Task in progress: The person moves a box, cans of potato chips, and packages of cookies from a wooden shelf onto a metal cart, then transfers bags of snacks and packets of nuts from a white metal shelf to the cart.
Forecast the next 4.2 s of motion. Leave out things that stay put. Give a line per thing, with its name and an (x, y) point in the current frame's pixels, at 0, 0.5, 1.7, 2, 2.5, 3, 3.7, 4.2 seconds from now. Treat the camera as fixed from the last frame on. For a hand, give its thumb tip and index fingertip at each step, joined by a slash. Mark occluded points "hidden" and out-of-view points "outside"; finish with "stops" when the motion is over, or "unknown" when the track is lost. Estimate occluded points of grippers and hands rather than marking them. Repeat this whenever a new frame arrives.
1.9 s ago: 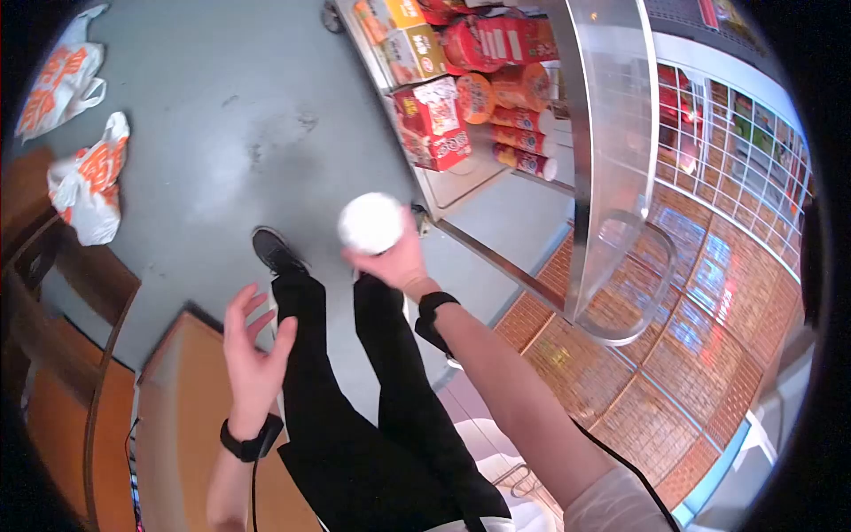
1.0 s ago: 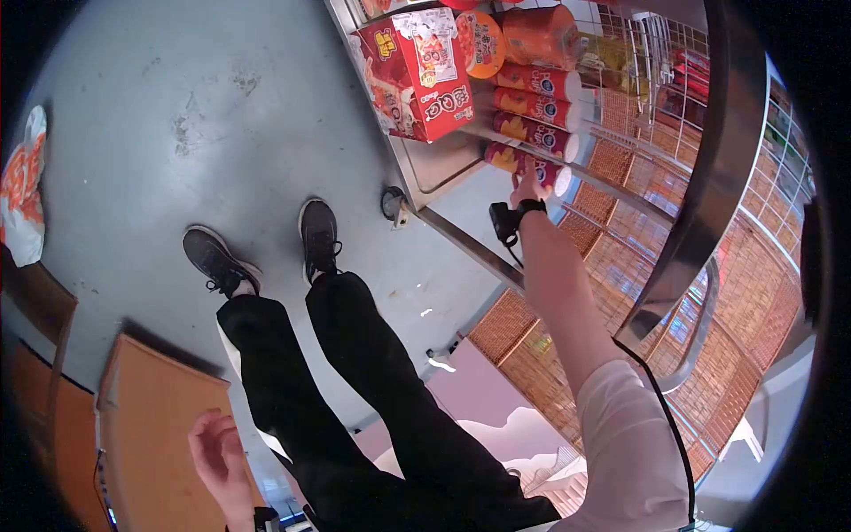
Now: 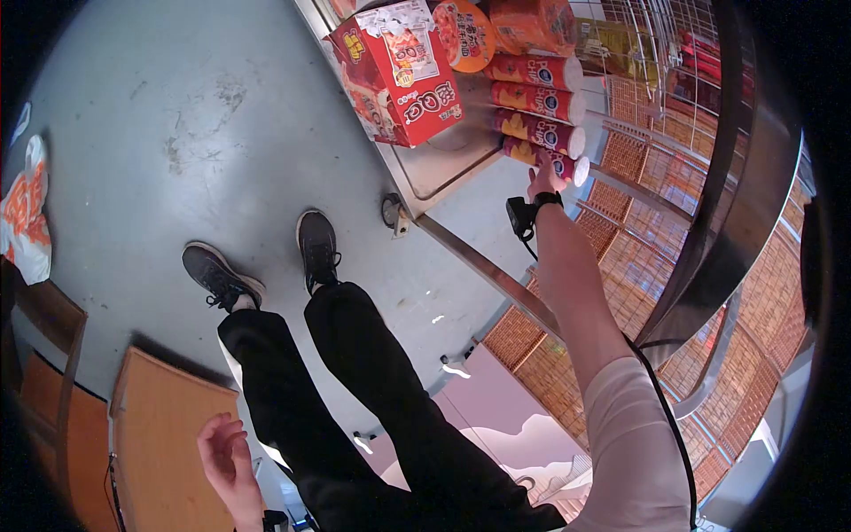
left hand: (238, 440)/(223, 418) (239, 500)/(226, 481) unknown
right hand: (543, 150)/(559, 158) (488, 177)/(486, 174) unknown

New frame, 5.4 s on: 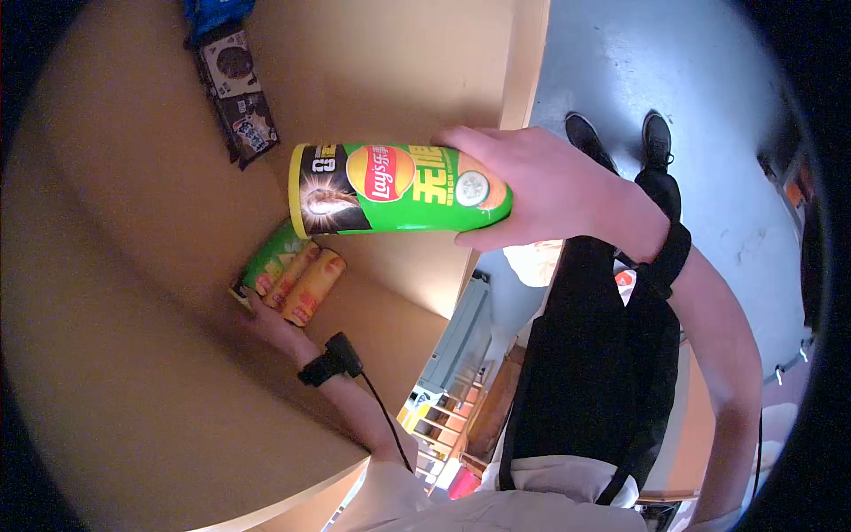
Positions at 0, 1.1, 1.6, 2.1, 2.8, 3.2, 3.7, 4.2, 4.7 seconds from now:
green Lay's chip can: (399, 189) (800, 271) hidden hidden hidden hidden hidden hidden hidden
green Lay's chip can: (267, 262) (575, 474) (684, 522) (691, 501) (722, 436) (742, 393) (745, 386) (747, 379) (749, 377)
left hand: (251, 284)/(241, 293) (575, 501)/outside (682, 531)/outside (691, 508)/(678, 520) (722, 444)/(714, 443) (739, 407)/(731, 404) unknown

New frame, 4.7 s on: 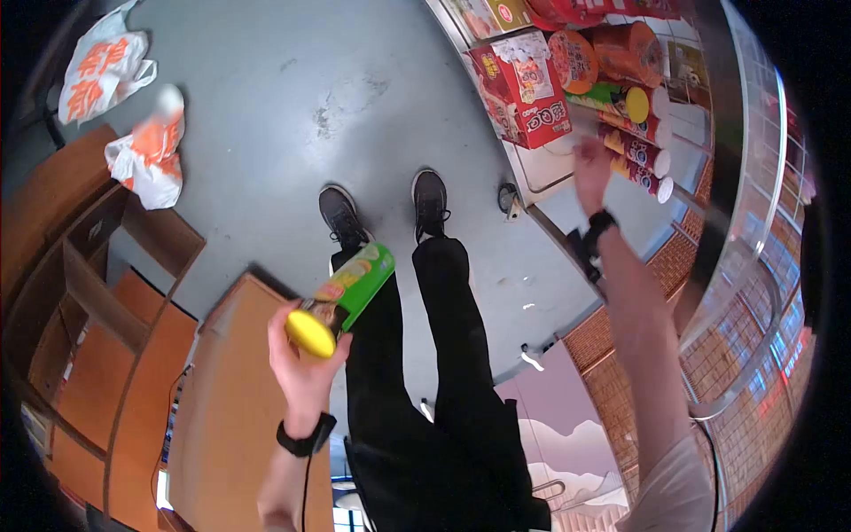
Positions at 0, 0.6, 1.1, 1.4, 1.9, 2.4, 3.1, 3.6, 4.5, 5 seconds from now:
green Lay's chip can: (340, 298) (413, 305) (607, 171) (611, 143) (604, 130) (608, 128) hidden hidden hidden hidden
left hand: (344, 337)/(295, 307) (425, 344)/(395, 279) (360, 330)/(342, 292) (356, 348)/(340, 317) (361, 347)/(346, 319) (349, 358)/(332, 329) unknown
right hand: (578, 146)/(582, 141) (430, 305)/(426, 261) (596, 160)/(615, 164) (600, 131)/(616, 141) (594, 124)/(618, 131) (589, 148)/(596, 147) (311, 437)/(358, 358) unknown

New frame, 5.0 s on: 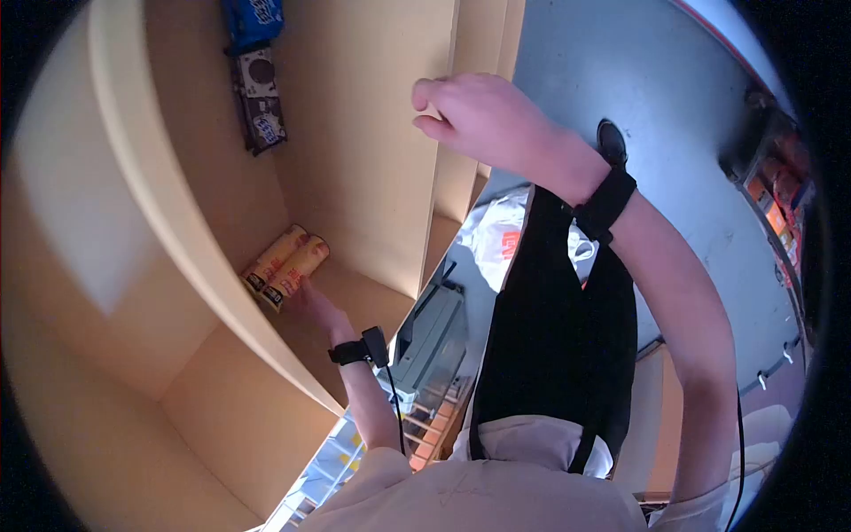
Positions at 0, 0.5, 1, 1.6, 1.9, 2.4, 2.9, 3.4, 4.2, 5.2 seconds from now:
yellow Lay's chip can: (294, 271) (293, 271) (321, 262) (337, 208) (349, 186) (347, 164) (695, 290) (764, 379) (753, 418) (792, 304)
yellow Lay's chip can: (274, 258) (274, 258) (274, 258) (260, 265) (271, 260) (276, 237) (446, 325) (638, 459) (666, 454) (707, 390)
left hand: (298, 276)/(281, 275) (280, 287)/(268, 295) (266, 292)/(262, 279) (267, 266)/(250, 276) (267, 269)/(261, 268) (264, 244)/(255, 249) (457, 393)/(406, 389) (639, 487)/(618, 488) (664, 470)/(656, 468) (705, 407)/(699, 400)
right hand: (432, 119)/(441, 109) (415, 187)/(418, 177) (370, 243)/(342, 183) (389, 234)/(372, 190) (399, 220)/(387, 174) (377, 203)/(382, 146) (695, 333)/(724, 286) (751, 408)/(772, 378) (744, 430)/(762, 413) (789, 303)/(797, 302)

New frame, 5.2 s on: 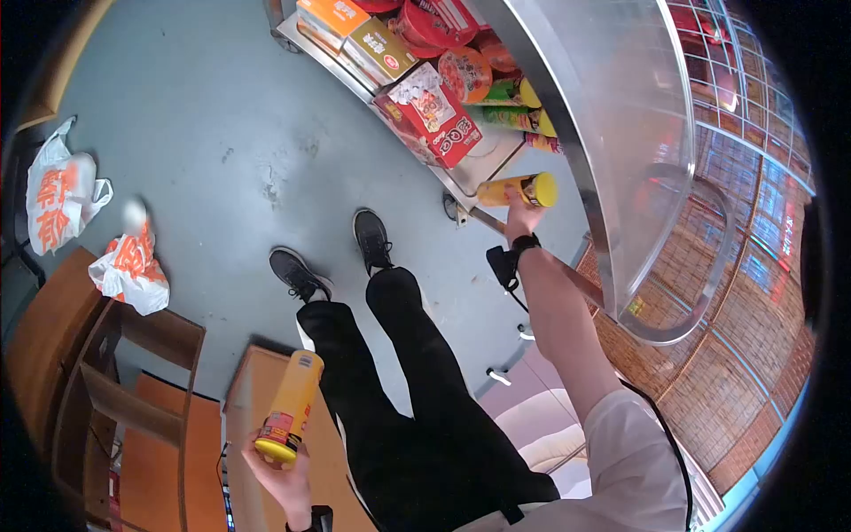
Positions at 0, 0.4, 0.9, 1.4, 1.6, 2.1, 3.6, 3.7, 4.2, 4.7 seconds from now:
yellow Lay's chip can: (517, 192) (516, 156) (519, 144) (522, 138) (522, 138) (522, 138) (522, 138) (522, 138) hidden hidden
yellow Lay's chip can: (290, 406) (297, 372) (327, 357) (334, 356) (353, 352) (424, 253) (535, 158) (535, 158) hidden hidden
left hand: (300, 448)/(256, 432) (304, 418)/(264, 400) (332, 401)/(293, 383) (339, 398)/(301, 380) (357, 385)/(323, 365) (331, 385)/(304, 359) (324, 374)/(325, 370) (323, 392)/(322, 386) outside unknown
right hand: (506, 183)/(533, 182) (509, 153)/(530, 155) (508, 145)/(527, 141) (491, 170)/(498, 163) (409, 299)/(399, 265) (397, 276)/(420, 240) (498, 182)/(508, 182) (473, 187)/(476, 184) (314, 335)/(325, 308) outside

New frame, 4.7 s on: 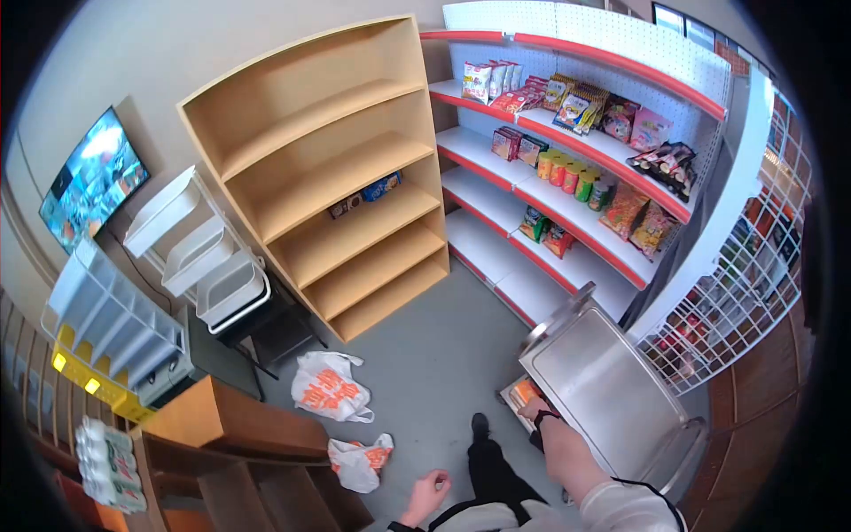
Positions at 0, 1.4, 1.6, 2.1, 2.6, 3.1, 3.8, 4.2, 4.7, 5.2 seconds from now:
brown cookie packages: (346, 206) (346, 206) (346, 206) (342, 191) (347, 192) (354, 188) (410, 205) (440, 247) (441, 268) (437, 270)
left hand: (448, 479)/(443, 474) (343, 203)/(340, 200) (341, 201)/(338, 196) (330, 201)/(321, 195) (335, 203)/(327, 200) (344, 200)/(339, 198) (400, 204)/(398, 203) (378, 189)/(370, 179) (369, 184)/(360, 180) (369, 189)/(359, 179)
right hand: (517, 412)/(528, 411) (425, 252)/(428, 257) (421, 245)/(422, 250) (408, 254)/(409, 259) (421, 261)/(423, 264) (414, 226)/(417, 228) (403, 203)/(407, 204) (431, 238)/(438, 242) (433, 256)/(437, 261) (429, 258)/(432, 262)

